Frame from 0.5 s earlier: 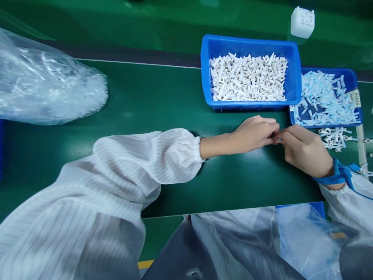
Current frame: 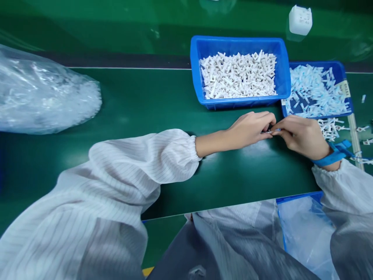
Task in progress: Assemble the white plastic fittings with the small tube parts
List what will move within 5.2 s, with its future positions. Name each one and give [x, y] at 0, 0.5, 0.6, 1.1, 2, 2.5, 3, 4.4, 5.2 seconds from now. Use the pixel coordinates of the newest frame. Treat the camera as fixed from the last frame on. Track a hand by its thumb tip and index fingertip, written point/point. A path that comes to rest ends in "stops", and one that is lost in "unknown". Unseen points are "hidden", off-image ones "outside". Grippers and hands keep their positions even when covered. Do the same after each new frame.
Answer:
white plastic fitting: [270, 132] [278, 121] [279, 122] [275, 124] [274, 129] [272, 132] stops
small light blue tube: [277, 131] [293, 121] [292, 121] [283, 125] [279, 131] [277, 133] stops
left hand: [270, 134]/[269, 129] [273, 125]/[276, 123] [274, 126]/[275, 125] [273, 127]/[274, 124] [282, 138]/[275, 133] [281, 139]/[275, 138] [278, 140]/[275, 140] [275, 138]/[270, 136] [281, 138]/[270, 135]
right hand: [274, 128]/[270, 134] [281, 123]/[277, 121] [281, 122]/[277, 120] [278, 127]/[272, 127] [276, 134]/[270, 135] [277, 135]/[269, 135] [276, 134]/[268, 134] [278, 133]/[271, 135] [274, 133]/[270, 134]

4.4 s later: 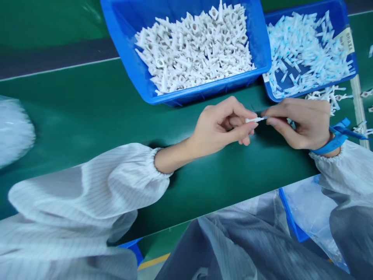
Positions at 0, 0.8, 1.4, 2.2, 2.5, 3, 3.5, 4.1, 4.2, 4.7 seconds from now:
white plastic fitting: [251, 121] [254, 120] [254, 121] [253, 116] [251, 113] [264, 121] hidden hidden hidden hidden
small light blue tube: [262, 119] [262, 119] [263, 120] [260, 115] [258, 111] [271, 121] hidden hidden hidden hidden
left hand: [259, 129]/[256, 126] [266, 130]/[257, 123] [266, 131]/[256, 128] [269, 121]/[251, 120] [272, 111]/[251, 115] [274, 125]/[262, 123] [227, 49]/[223, 24] [212, 55]/[222, 65] [215, 46]/[225, 54] [236, 37]/[241, 54]
right hand: [265, 121]/[257, 124] [261, 121]/[257, 121] [262, 121]/[257, 128] [262, 113]/[250, 120] [259, 109]/[249, 115] [273, 120]/[264, 124] [342, 81]/[342, 63] [291, 69]/[296, 68] [293, 65]/[303, 63] [272, 97]/[273, 96]

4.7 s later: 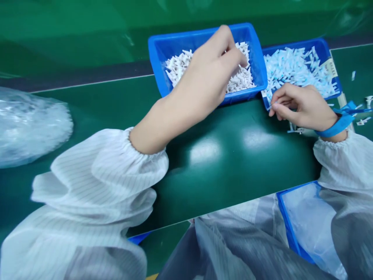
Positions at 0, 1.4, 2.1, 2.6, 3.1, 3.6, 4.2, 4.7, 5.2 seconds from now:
white plastic fitting: hidden [254, 124] [273, 142] [273, 142] hidden hidden hidden [255, 126] [255, 128]
small light blue tube: [272, 107] [268, 121] [279, 121] [280, 118] [282, 115] [279, 116] [277, 120] [272, 120] [260, 127]
left hand: [238, 64]/[242, 76] [245, 121]/[256, 125] [265, 136]/[266, 128] [267, 136]/[277, 131] [263, 134]/[268, 139] [267, 130]/[264, 128] [256, 125]/[250, 127] [260, 135]/[250, 127] [251, 126]/[252, 126]
right hand: [268, 109]/[269, 108] [260, 126]/[259, 129] [275, 123]/[274, 124] unknown

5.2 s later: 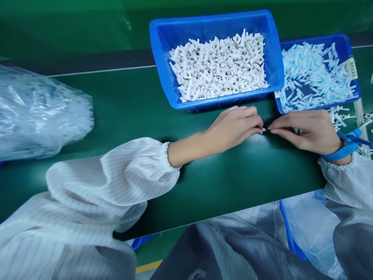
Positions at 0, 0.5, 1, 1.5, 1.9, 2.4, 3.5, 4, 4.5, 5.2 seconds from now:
white plastic fitting: hidden hidden hidden hidden hidden hidden hidden hidden [264, 103] [258, 128]
small light blue tube: hidden hidden hidden hidden hidden hidden hidden [295, 102] [299, 94] [280, 117]
left hand: [259, 128]/[259, 128] [263, 130]/[262, 131] [262, 130]/[259, 133] [263, 129]/[255, 134] [262, 129]/[254, 134] [265, 128]/[256, 134] [263, 65]/[224, 82] [240, 65]/[229, 68] [254, 95]/[251, 101] [254, 120]/[250, 117]
right hand: [270, 130]/[264, 132] [269, 130]/[264, 137] [267, 126]/[260, 136] [267, 126]/[260, 137] [272, 123]/[260, 135] [272, 124]/[261, 130] [324, 101]/[324, 98] [293, 101]/[292, 102] [293, 95]/[293, 95] [278, 118]/[275, 119]

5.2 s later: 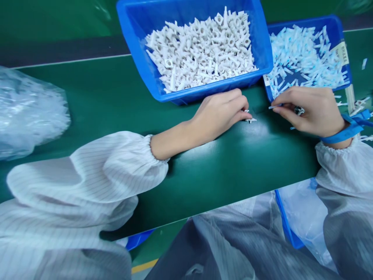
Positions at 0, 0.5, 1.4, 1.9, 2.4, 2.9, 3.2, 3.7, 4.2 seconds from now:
white plastic fitting: [251, 121] [254, 134] [256, 133] [257, 132] [258, 132] [258, 131] hidden hidden hidden
white plastic fitting: [247, 111] [251, 119] stops
small light blue tube: [272, 107] [262, 127] [257, 132] hidden hidden hidden hidden hidden hidden
left hand: [247, 112]/[243, 110] [257, 140]/[246, 138] [259, 137]/[247, 134] [260, 138]/[249, 132] [260, 137]/[249, 134] [261, 134]/[251, 133] [261, 134]/[250, 132] [262, 132]/[251, 132] [255, 127]/[248, 133]
right hand: [271, 109]/[268, 110] [266, 125]/[256, 131] [258, 128]/[250, 135] [256, 127]/[250, 135] [256, 127]/[252, 136] [255, 129]/[252, 137] [254, 129]/[250, 137] [260, 125]/[252, 136] [262, 130]/[259, 135]

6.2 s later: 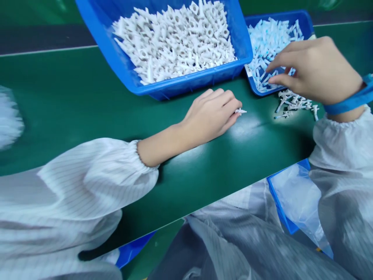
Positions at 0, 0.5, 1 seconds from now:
right hand: [261, 81]/[264, 76] [261, 83]/[264, 85] [272, 64]/[273, 65]

